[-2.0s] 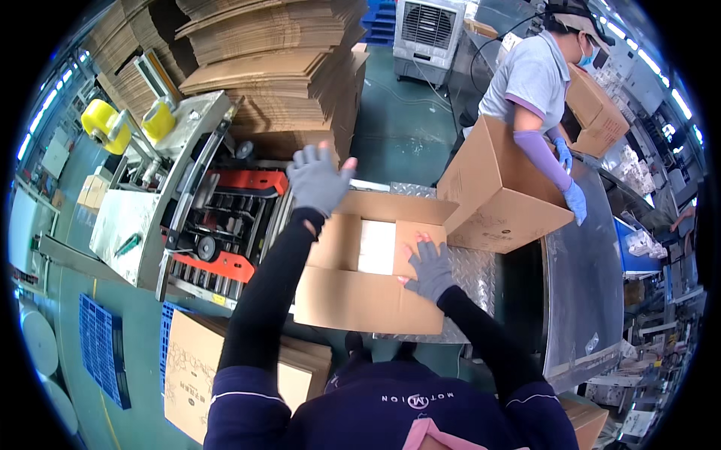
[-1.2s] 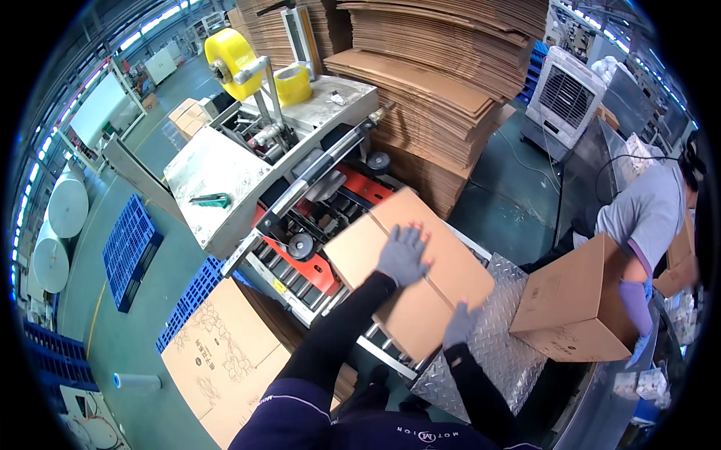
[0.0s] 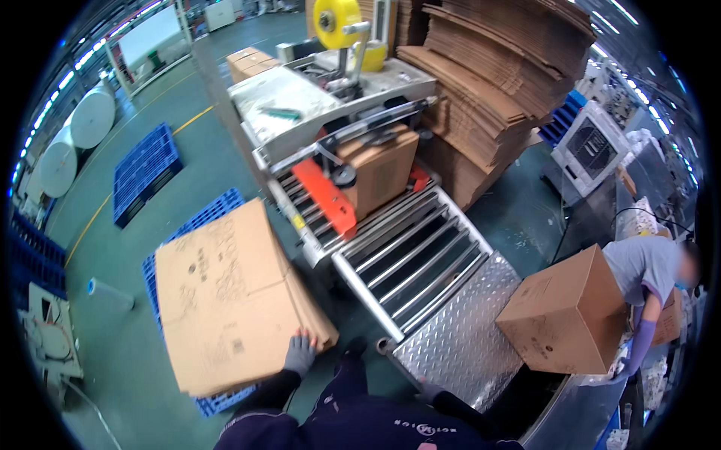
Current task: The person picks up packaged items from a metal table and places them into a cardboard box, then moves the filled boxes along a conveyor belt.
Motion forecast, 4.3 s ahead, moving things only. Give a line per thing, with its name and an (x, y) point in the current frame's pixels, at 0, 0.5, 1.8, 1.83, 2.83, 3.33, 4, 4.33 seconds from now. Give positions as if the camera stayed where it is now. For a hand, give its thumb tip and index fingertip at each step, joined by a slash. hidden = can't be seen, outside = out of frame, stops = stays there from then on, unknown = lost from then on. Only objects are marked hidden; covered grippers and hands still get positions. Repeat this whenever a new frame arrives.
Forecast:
printed brown cardboard box: (231, 298) (252, 355) (560, 443) (562, 441) outside (521, 414) (544, 402) (539, 402)
left hand: (312, 354)/(313, 337) (357, 385)/(355, 382) (542, 398)/(534, 379) (551, 393)/(539, 372) (592, 430)/(598, 415) (514, 374)/(536, 359) (439, 335)/(436, 346) (494, 356)/(498, 335)
right hand: (413, 395)/(420, 383) (425, 392)/(416, 392) (600, 394)/(607, 397) (601, 393)/(613, 394) outside/(532, 439) (523, 425)/(530, 422) outside (482, 417)/(484, 401)

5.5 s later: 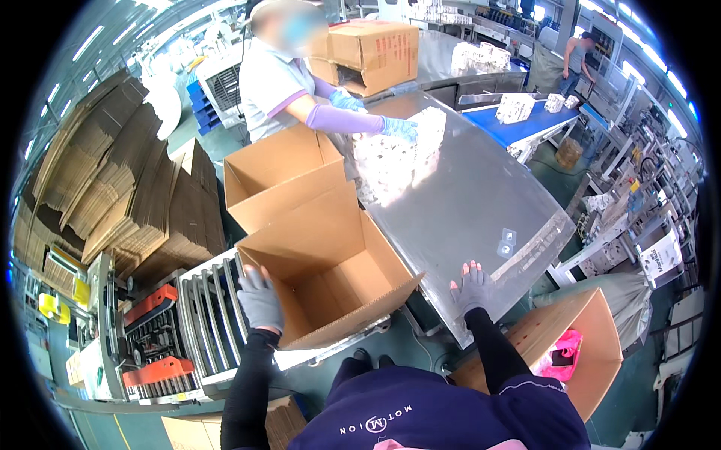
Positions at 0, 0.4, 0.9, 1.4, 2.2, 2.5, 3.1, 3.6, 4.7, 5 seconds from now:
left hand: (271, 297)/(258, 267) (284, 296)/(275, 276) (293, 293)/(275, 277) (306, 288)/(287, 267) (316, 310)/(307, 304) (317, 311)/(306, 308) (320, 308)/(311, 307) (320, 307)/(311, 305) (323, 317)/(312, 311) (321, 311)/(310, 307)
right hand: (453, 284)/(468, 265) (459, 285)/(473, 266) (463, 289)/(475, 268) (463, 286)/(476, 268) (466, 281)/(487, 272) (466, 280)/(487, 271) (469, 281)/(487, 272) (467, 279)/(487, 272) (464, 283)/(483, 269) (474, 204)/(483, 179)

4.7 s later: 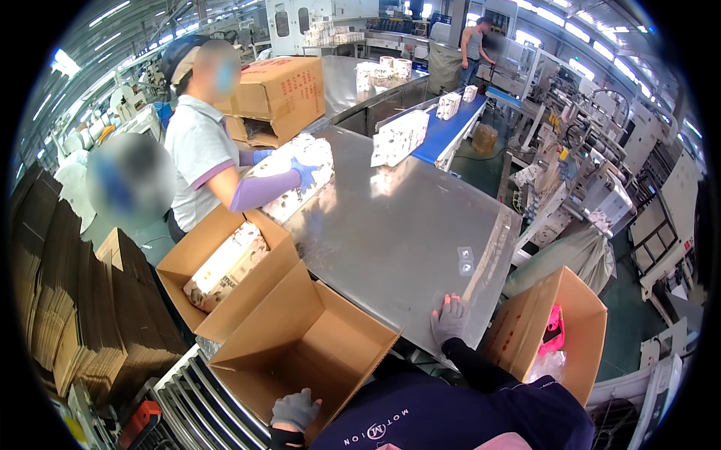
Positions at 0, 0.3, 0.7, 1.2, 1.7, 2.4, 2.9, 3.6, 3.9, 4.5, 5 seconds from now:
printed brown cardboard box: (302, 354) (300, 349) (293, 345) (297, 334) (299, 344) stops
white floral tissue pack: (400, 137) (400, 137) (385, 145) (397, 167) (393, 203) (394, 206) (317, 290) (331, 356) (338, 343) (338, 362) (339, 352)
white floral tissue pack: (448, 106) (448, 106) (448, 106) (448, 106) (448, 106) (393, 153) (414, 199) (316, 356) stops
white floral tissue pack: (470, 93) (470, 93) (470, 93) (470, 93) (470, 93) (470, 93) (470, 93) (470, 93) (470, 93) (370, 184) (388, 227)
left hand: (321, 402)/(306, 399) (316, 397)/(301, 396) (298, 390)/(286, 384) (336, 330)/(336, 311) (388, 267)/(381, 228) (385, 258)/(384, 226) (290, 334)/(265, 303) (327, 385)/(316, 383) (328, 382)/(313, 378) (307, 393)/(294, 387) (353, 382)/(344, 377)
right hand: (435, 314)/(449, 295) (422, 238)/(424, 211) (350, 164)/(348, 157) (381, 200)/(387, 172) (397, 218)/(396, 218) (369, 198)/(370, 170) (426, 197)/(413, 197) (343, 355)/(318, 348) (364, 235)/(356, 218) (333, 184)/(344, 165) (404, 225)/(406, 192)

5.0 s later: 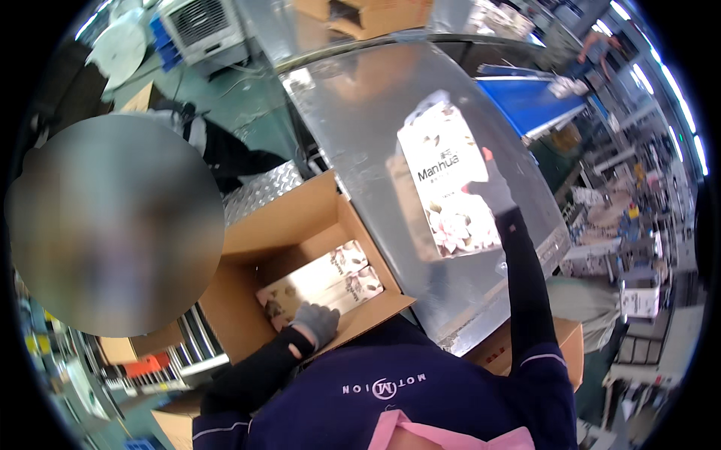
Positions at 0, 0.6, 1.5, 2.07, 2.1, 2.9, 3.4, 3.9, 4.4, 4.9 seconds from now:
white floral tissue pack: (448, 180) (302, 248) (295, 250) stops
white floral tissue pack: (567, 85) (567, 85) (567, 85) (567, 85) (567, 85) (484, 103) (488, 162) (466, 214) (491, 180) (491, 172)
white floral tissue pack: hidden hidden (558, 85) (558, 85) (558, 85) (558, 85) (558, 85) (558, 85) (558, 85) (475, 117)
left hand: (336, 329)/(329, 320) (327, 327)/(318, 315) (338, 329)/(331, 322) (338, 327)/(331, 322) (336, 327)/(330, 322) (321, 331)/(318, 327) (335, 291)/(328, 291) (437, 238)/(452, 193) (442, 243)/(457, 194) (429, 240)/(441, 196)
right hand: (468, 188)/(485, 153) (289, 250)/(297, 230) (349, 244)/(339, 235) (366, 231)/(362, 220) (379, 222)/(375, 211) (450, 92)/(456, 86) (472, 187)/(491, 159) (483, 217)/(490, 207) (498, 165)/(507, 146) (425, 104)/(436, 88)

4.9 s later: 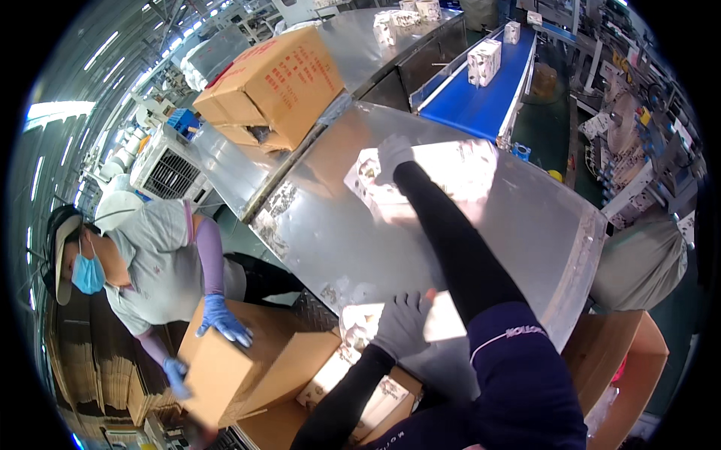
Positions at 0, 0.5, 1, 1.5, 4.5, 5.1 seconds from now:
printed brown cardboard box: (332, 399) (332, 399) (332, 399) (332, 399) outside outside
white floral tissue pack: (406, 319) (335, 413) (350, 441) (370, 412) hidden hidden
white floral tissue pack: (426, 178) (490, 239) (310, 419) (325, 401) hidden hidden
white floral tissue pack: (484, 62) (484, 62) (484, 62) (442, 143) hidden hidden
left hand: (432, 335)/(427, 287) (333, 433)/(296, 409) (349, 408)/(328, 396) (351, 393)/(339, 390) outside (218, 434)/(207, 427)
right hand: (384, 180)/(386, 154) (503, 230)/(509, 211) (368, 400)/(346, 383) (442, 155)/(420, 136) (286, 415)/(289, 398) (243, 416)/(249, 401)

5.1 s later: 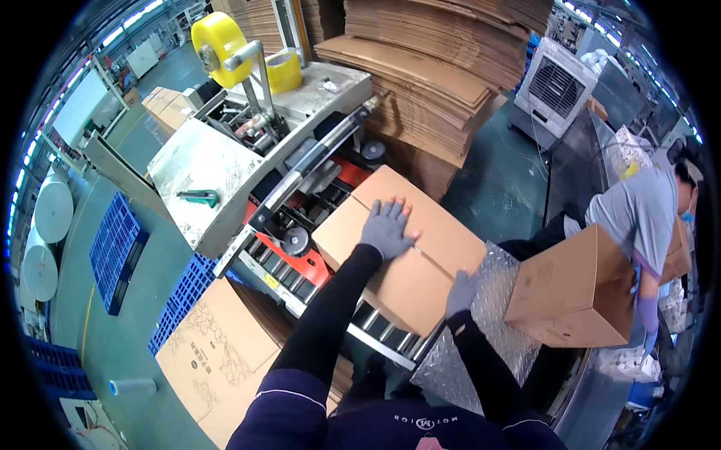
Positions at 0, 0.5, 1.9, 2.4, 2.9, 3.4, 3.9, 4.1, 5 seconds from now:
printed brown cardboard box: (400, 247) (348, 210) hidden hidden hidden hidden hidden hidden hidden
printed brown cardboard box: (225, 360) (225, 360) outside outside outside (581, 448) (576, 447) (555, 411) (554, 391)
left hand: (418, 235)/(407, 206) (390, 287)/(378, 251) outside outside/(524, 443) (536, 373)/(528, 362) (570, 406)/(568, 392) (563, 419)/(576, 402) (551, 381)/(562, 364) (515, 370)/(516, 358)
right hand: (462, 271)/(472, 270) (402, 210)/(429, 208) (590, 442)/(595, 430) (598, 419)/(620, 410) outside/(608, 419) outside/(542, 441) (566, 422)/(560, 414) (532, 408)/(523, 403) (478, 418)/(488, 398)

